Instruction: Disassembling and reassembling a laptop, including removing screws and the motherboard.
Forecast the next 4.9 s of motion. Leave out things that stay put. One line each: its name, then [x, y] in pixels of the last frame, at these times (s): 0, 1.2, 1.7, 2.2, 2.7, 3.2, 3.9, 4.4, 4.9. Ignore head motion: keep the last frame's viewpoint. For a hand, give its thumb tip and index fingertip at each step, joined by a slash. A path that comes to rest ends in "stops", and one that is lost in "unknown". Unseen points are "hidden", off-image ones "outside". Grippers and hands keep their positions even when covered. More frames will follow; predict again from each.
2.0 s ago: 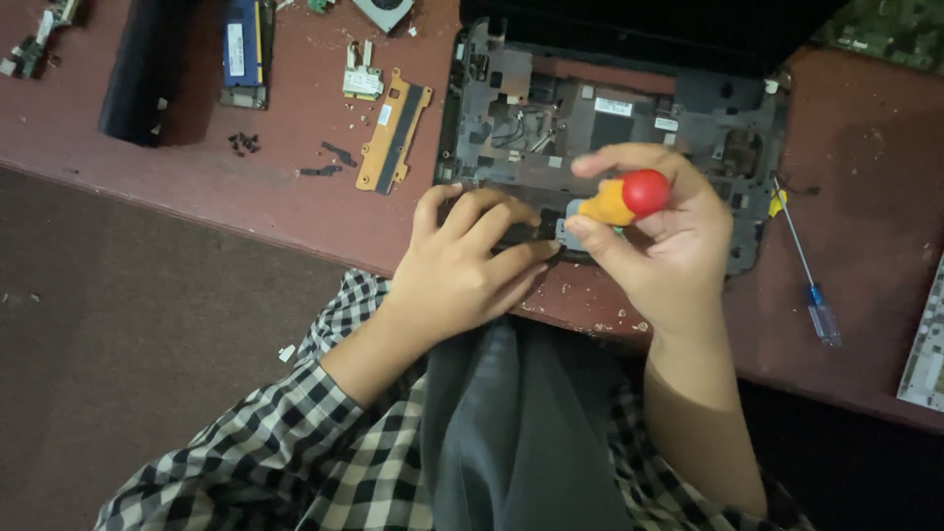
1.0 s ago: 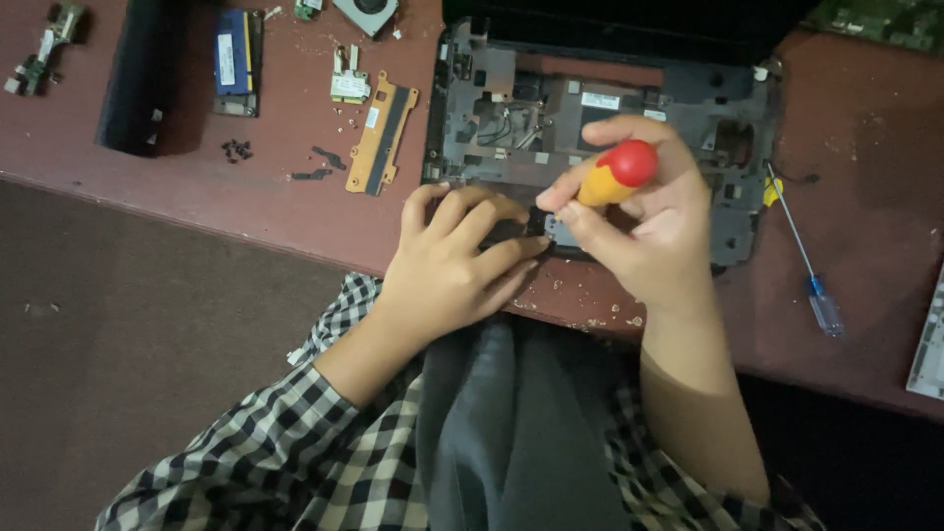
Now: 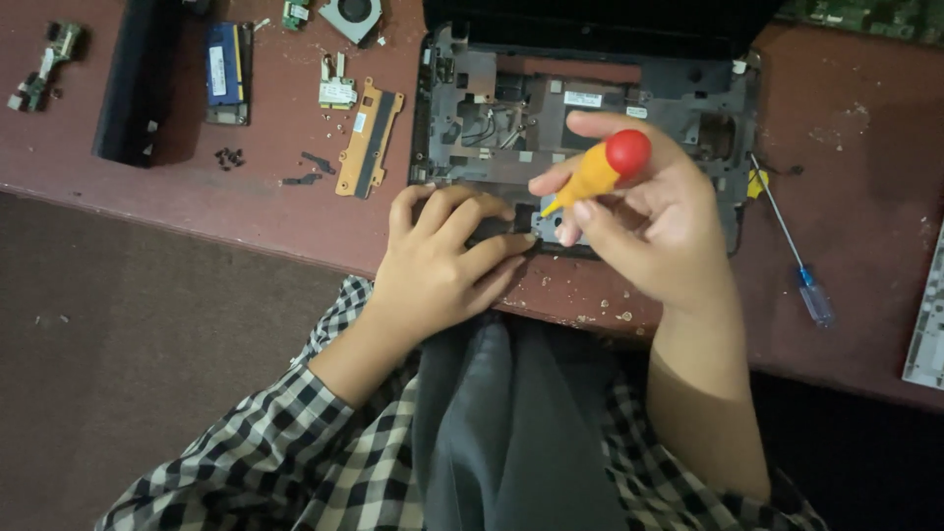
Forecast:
orange screwdriver with red cap: [593, 174] [605, 180] [597, 164] [590, 185] [591, 197] [616, 183] [594, 180] [595, 188] [588, 174]
right hand: [569, 204]/[569, 133] [549, 191]/[584, 156] [564, 199]/[593, 148] [535, 205]/[549, 170] [528, 208]/[541, 180] [568, 210]/[553, 209] [558, 206]/[546, 186] [533, 219]/[565, 196] [553, 207]/[553, 184]

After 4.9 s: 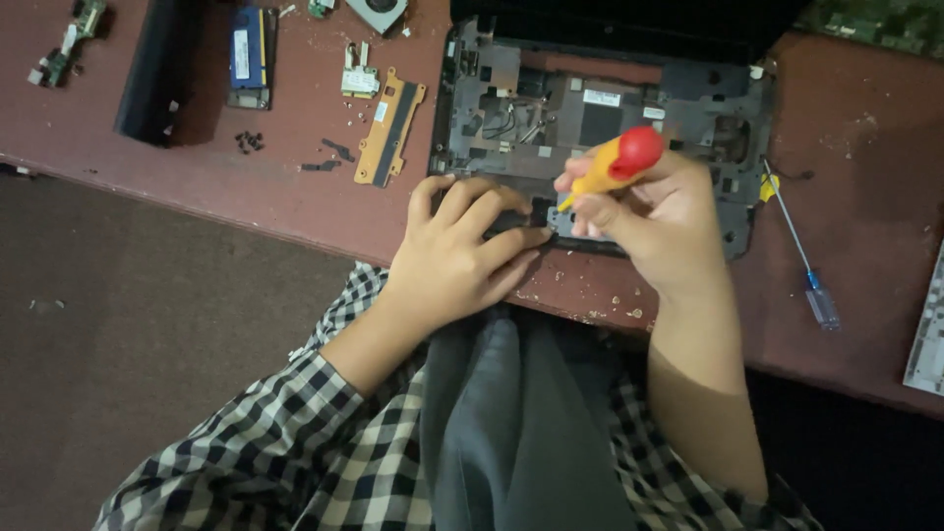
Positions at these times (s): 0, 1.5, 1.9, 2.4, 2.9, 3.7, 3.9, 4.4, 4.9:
orange screwdriver with red cap: [609, 168] [558, 185] [653, 156] [864, 146] [912, 129] outside outside outside outside
laptop palmrest cover: [602, 145] [602, 145] [602, 145] [602, 145] [620, 144] outside outside outside outside
left hand: [536, 245]/[532, 234] [534, 246]/[522, 239] [536, 252]/[532, 245] [535, 250]/[546, 233] [528, 247]/[542, 222] [529, 243]/[531, 204] [530, 240]/[529, 205] [524, 241]/[524, 214] [518, 254]/[526, 220]
right hand: [574, 199]/[573, 176] [524, 214]/[570, 198] [591, 180]/[624, 162] [803, 187]/[809, 181] [784, 178]/[853, 170] outside outside outside [940, 195]/[917, 203]

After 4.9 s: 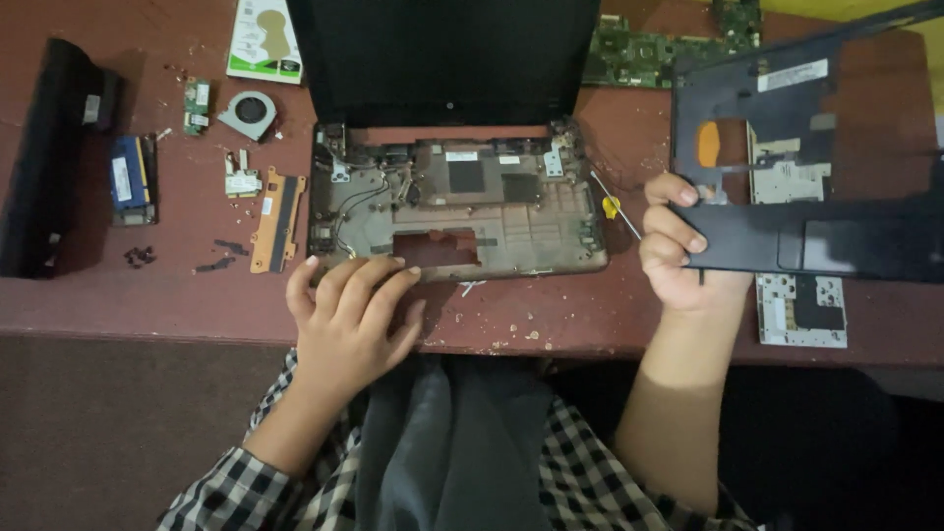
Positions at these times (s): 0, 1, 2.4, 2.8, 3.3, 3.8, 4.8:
orange screwdriver with red cap: [710, 145] hidden [849, 352] [851, 367] [881, 413] [755, 348] [696, 13]
laptop palmrest cover: [819, 162] hidden [785, 224] [788, 224] [778, 221] stops
green motherboard: [649, 56] [649, 56] [649, 56] [649, 56] [649, 56] [649, 56] [662, 22]
left hand: [418, 303]/[416, 273] [420, 292]/[413, 276] [422, 290]/[413, 273] [420, 290]/[412, 272] [424, 294]/[412, 274] [431, 303]/[411, 289] [375, 286]/[378, 264]

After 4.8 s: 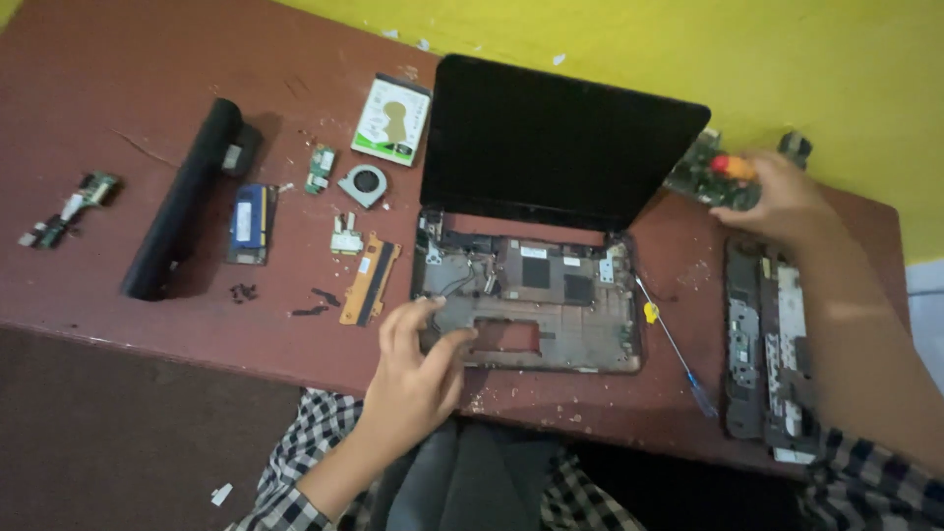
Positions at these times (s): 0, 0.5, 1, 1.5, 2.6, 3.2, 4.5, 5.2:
orange screwdriver with red cap: [735, 168] [655, 270] [557, 398] [511, 369] [522, 345] [533, 357] [610, 335] [607, 339]
green motherboard: [715, 177] [889, 272] [551, 362] [522, 346] [531, 327] [531, 329] [536, 333] [534, 337]
left hand: [455, 352]/[465, 335] [458, 351]/[465, 312] [426, 326]/[447, 288] [437, 304]/[443, 273] [460, 300]/[446, 268] [461, 311]/[445, 275] [453, 329]/[449, 284] [454, 323]/[450, 307]
right hand: [713, 218]/[734, 159] [826, 300]/[913, 247] [549, 420]/[570, 397] [516, 391]/[523, 357] [525, 367]/[535, 335] [530, 366]/[542, 348] [585, 348]/[618, 351] [584, 349]/[614, 348]

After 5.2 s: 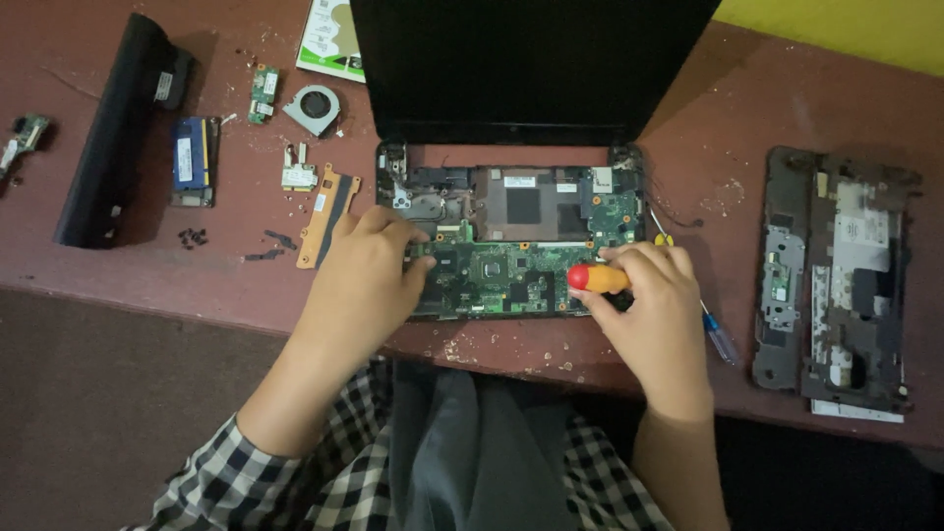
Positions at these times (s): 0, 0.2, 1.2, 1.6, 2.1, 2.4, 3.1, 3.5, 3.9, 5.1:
orange screwdriver with red cap: [602, 277] [582, 268] [469, 215] [466, 215] [465, 202] [471, 205] [468, 196] [486, 180] [489, 210] [655, 255]
left hand: [421, 264]/[418, 246] [433, 267]/[420, 244] [438, 285]/[421, 248] [440, 286]/[420, 248] [438, 288]/[420, 249] [430, 288]/[418, 247] [427, 286]/[421, 244] [428, 291]/[420, 247] [429, 290]/[420, 250] [478, 318]/[429, 242]
right hand: [576, 290]/[610, 288] [572, 270]/[580, 258] [480, 231]/[473, 228] [486, 234]/[476, 225] [482, 226]/[475, 219] [477, 226]/[471, 214] [485, 220]/[476, 211] [480, 216]/[472, 192] [488, 234]/[483, 221] [610, 282]/[647, 239]

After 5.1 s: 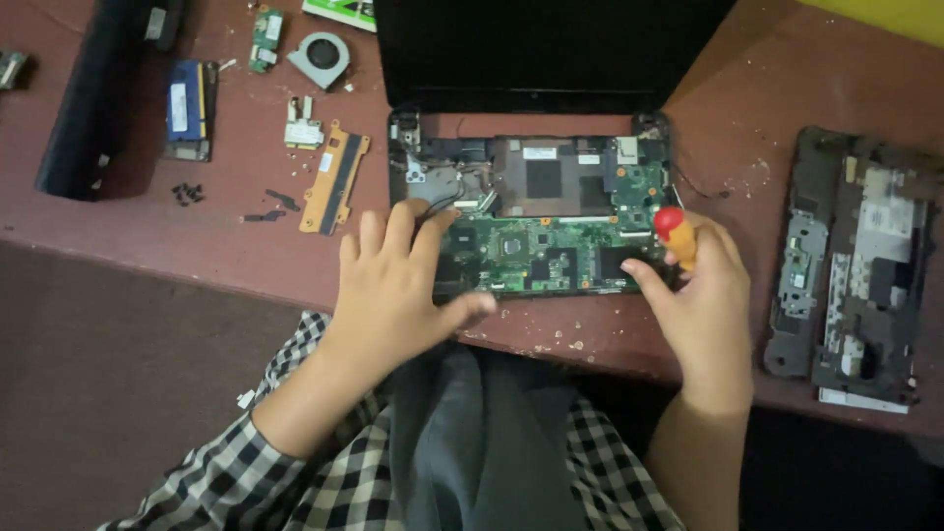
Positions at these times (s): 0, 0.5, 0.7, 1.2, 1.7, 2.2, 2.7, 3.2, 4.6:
orange screwdriver with red cap: [679, 239] [687, 246] [677, 247] [688, 242] [942, 311] outside [665, 308] [659, 317] outside
green motherboard: [546, 254] [538, 254] [533, 247] [532, 249] [544, 245] [533, 245] [528, 246] [528, 248] [678, 259]
left hand: [496, 296]/[445, 214] [495, 289]/[467, 231] [495, 275]/[473, 236] [498, 278]/[474, 243] [501, 289]/[481, 245] [483, 294]/[449, 288] [477, 284]/[483, 244] [473, 281]/[478, 254] [754, 120]/[745, 125]
right hand: [629, 265]/[671, 221] [639, 265]/[681, 274] [630, 269]/[674, 277] [639, 272]/[673, 261] [878, 295]/outside outside [597, 305]/[663, 276] [598, 300]/[653, 283] outside

